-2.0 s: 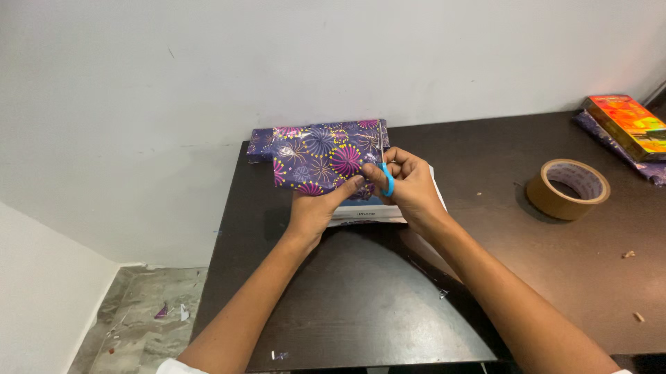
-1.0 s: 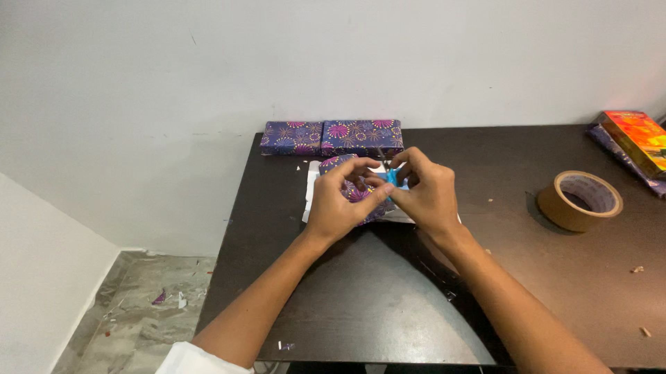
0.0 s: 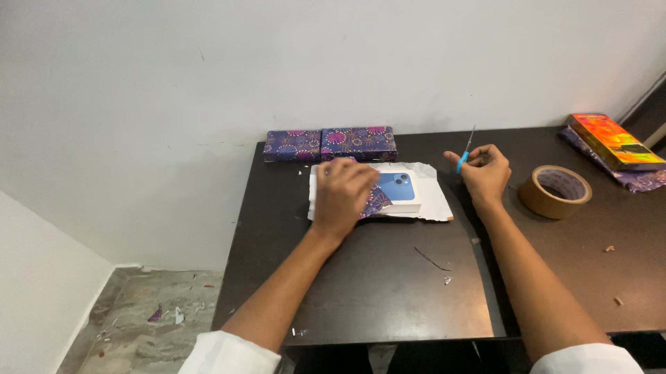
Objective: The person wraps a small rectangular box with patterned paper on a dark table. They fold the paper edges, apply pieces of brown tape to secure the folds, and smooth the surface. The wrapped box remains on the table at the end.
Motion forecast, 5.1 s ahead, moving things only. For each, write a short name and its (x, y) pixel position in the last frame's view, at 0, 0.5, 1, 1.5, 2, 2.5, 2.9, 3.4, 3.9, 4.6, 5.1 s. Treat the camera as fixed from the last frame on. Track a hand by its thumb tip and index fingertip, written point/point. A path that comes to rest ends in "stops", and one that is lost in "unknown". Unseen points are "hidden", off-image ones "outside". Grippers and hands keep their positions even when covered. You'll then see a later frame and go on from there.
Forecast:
purple patterned wrapping paper piece: (370, 199) (370, 199) (370, 199) (370, 199) (370, 199) (370, 199) (370, 199) (361, 173) (364, 170) (365, 168) (368, 174)
blue-handled scissors: (464, 155) (465, 172) (462, 176) (461, 180) (459, 190) (468, 197) (468, 187) stops
left hand: (375, 184)/(375, 177) (226, 178)/(217, 168) (259, 159)/(258, 163) (293, 174)/(290, 174) (293, 175)/(292, 175) (295, 175)/(291, 177) (305, 167)/(303, 166) (312, 183)/(337, 169) (351, 197)/(345, 186) (353, 204)/(348, 181) (352, 214)/(346, 186)
right hand: (447, 155)/(470, 159) (454, 174)/(473, 182) (449, 182)/(469, 190) (448, 188)/(469, 192) (452, 203)/(471, 195) (475, 200)/(485, 198) (399, 192)/(395, 175) (397, 199)/(395, 189) (383, 194)/(394, 165) (388, 207)/(380, 180) (394, 209)/(382, 184)

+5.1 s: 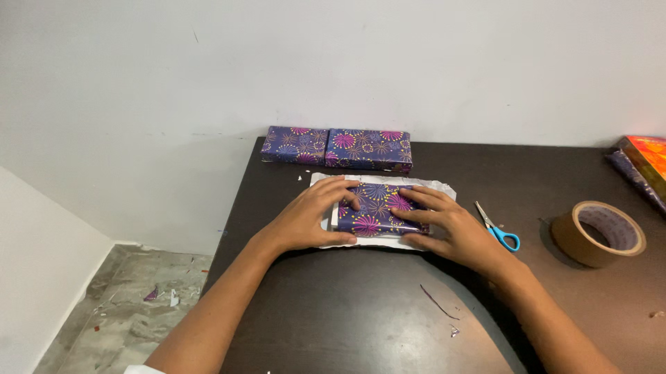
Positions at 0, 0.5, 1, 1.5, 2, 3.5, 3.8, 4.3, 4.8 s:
purple patterned wrapping paper piece: (379, 209) (387, 211) (387, 211) (387, 211) (413, 235) stops
brown tape roll: (597, 234) (597, 234) (597, 234) (597, 234) (597, 234) (396, 192) (400, 189) stops
left hand: (356, 246)/(352, 212) (358, 235)/(354, 207) (358, 234)/(353, 204) (358, 236)/(352, 205) (336, 184)/(329, 177) (401, 216)/(391, 185) (400, 212)/(395, 198) (397, 215)/(388, 207) (393, 212)/(396, 201)
right hand: (405, 245)/(395, 213) (409, 242)/(406, 192) (413, 234)/(415, 182) (412, 227)/(408, 188) (506, 184)/(534, 151) (415, 232)/(439, 171) (418, 229)/(436, 177) (418, 229)/(423, 187) (419, 226)/(421, 185)

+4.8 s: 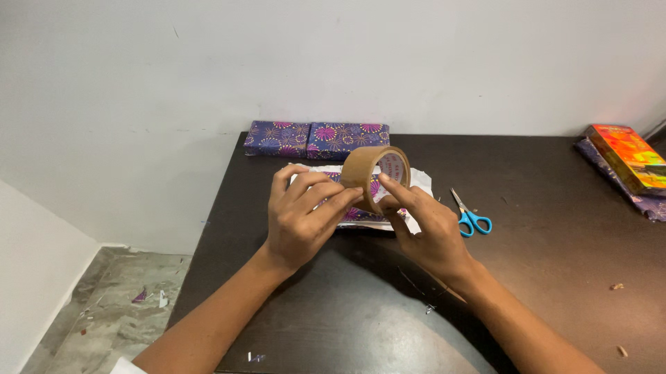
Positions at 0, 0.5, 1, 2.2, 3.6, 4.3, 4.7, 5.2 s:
brown tape roll: (376, 179) (372, 185) (370, 187) (373, 188) (382, 184) (363, 245) (367, 252) (371, 254)
left hand: (358, 200)/(358, 189) (356, 196)/(348, 194) (357, 193)/(347, 192) (359, 195)/(353, 189) (372, 208)/(367, 184) (372, 228)/(370, 212) (374, 231)/(368, 219) (379, 236)/(381, 219)
right hand: (386, 214)/(382, 173) (380, 217)/(376, 178) (379, 219)/(382, 173) (379, 224)/(390, 164) (381, 215)/(408, 153) (367, 264)/(404, 196) (371, 271)/(416, 207) (374, 270)/(418, 208)

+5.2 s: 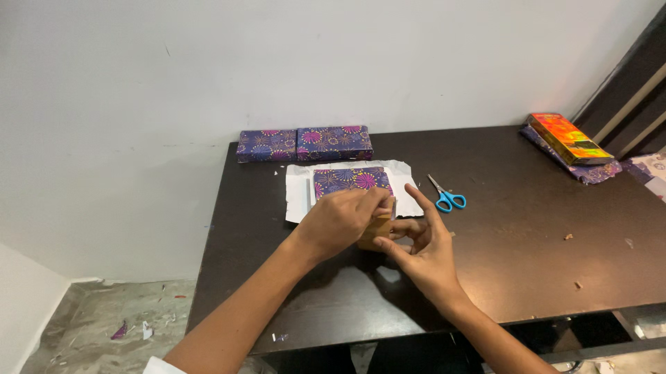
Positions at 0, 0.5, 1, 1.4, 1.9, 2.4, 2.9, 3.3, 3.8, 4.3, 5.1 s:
blue-handled scissors: (444, 195) (444, 195) (444, 195) (443, 193) (461, 228) (433, 255) (410, 244) (414, 245) (449, 240) (478, 238) (490, 237)
brown tape roll: (376, 228) (378, 228) (382, 231) (381, 235) (378, 241) (376, 243) (372, 246) (373, 246) (377, 237) (379, 235) (476, 192)
left hand: (381, 210)/(382, 195) (387, 212)/(383, 201) (383, 213)/(384, 200) (384, 216)/(385, 206) (395, 220)/(388, 212) (396, 223)/(386, 213) (395, 226)/(386, 215) (395, 224)/(386, 214) (391, 212)/(379, 206) (388, 209)/(379, 203) (347, 170)/(344, 172)
right hand: (380, 241)/(409, 185) (380, 243)/(408, 186) (403, 238)/(430, 190) (442, 207)/(451, 198) (467, 238)/(464, 223) (446, 279)/(439, 248) (423, 267)/(416, 236) (425, 260)/(416, 242) (455, 255)/(459, 242) (491, 241)/(484, 234) (472, 205)/(473, 197)

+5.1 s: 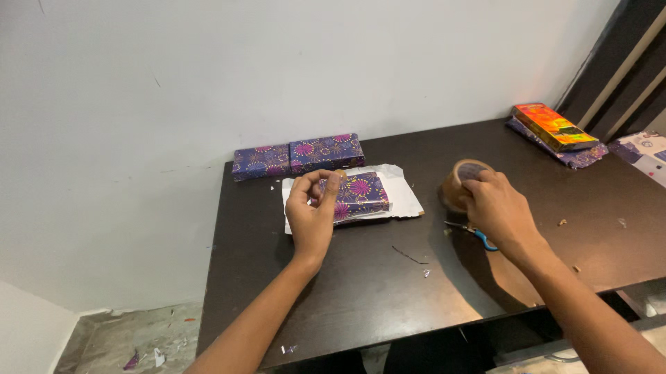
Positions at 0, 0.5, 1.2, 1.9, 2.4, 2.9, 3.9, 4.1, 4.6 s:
white iPhone box: (356, 214) (356, 214) (356, 214) hidden hidden hidden (353, 197) stops
small piece of brown tape: (339, 173) (367, 178) (373, 176) (371, 169) (364, 167) (366, 166) (372, 161) stops
left hand: (339, 177)/(337, 178) (357, 189)/(358, 179) (358, 186)/(360, 181) (349, 210)/(348, 197) (348, 224)/(347, 201) (341, 219)/(341, 197) (342, 218)/(335, 185) (342, 219)/(335, 185) (339, 222)/(315, 173)
right hand: (465, 198)/(466, 190) (379, 196)/(394, 178) (390, 178)/(389, 175) (387, 204)/(372, 166) (377, 212)/(367, 161) (378, 212)/(370, 160) (379, 206)/(376, 156) stops

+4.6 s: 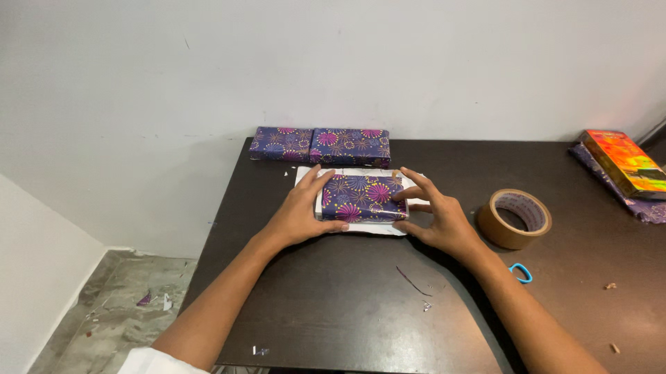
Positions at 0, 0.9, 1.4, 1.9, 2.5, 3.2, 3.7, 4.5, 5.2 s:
purple patterned wrapping paper piece: (363, 198) (382, 200) (381, 203) (382, 206) (391, 208) (391, 204) (387, 203) (387, 211) (377, 215)
white iPhone box: (361, 203) (381, 193) (379, 199) (378, 203) (386, 208) (387, 204) (386, 199) (385, 204) (375, 210)
small piece of brown tape: (396, 173) (430, 157) (423, 160) (429, 157) (444, 157) (452, 154) (450, 152) (443, 152) (399, 169)
left hand: (346, 227)/(332, 170) (349, 223)/(359, 169) (352, 226)/(348, 158) (356, 235)/(365, 178) (368, 217)/(367, 184) (365, 210)/(366, 182) (356, 212)/(369, 181) (360, 221)/(370, 192) (358, 221)/(365, 192)
right hand: (395, 225)/(402, 164) (408, 199)/(439, 151) (410, 198)/(430, 155) (418, 188)/(434, 155) (424, 184)/(447, 155) (425, 186)/(453, 153) (419, 194)/(451, 151) (420, 193)/(445, 154) (412, 194)/(405, 161)

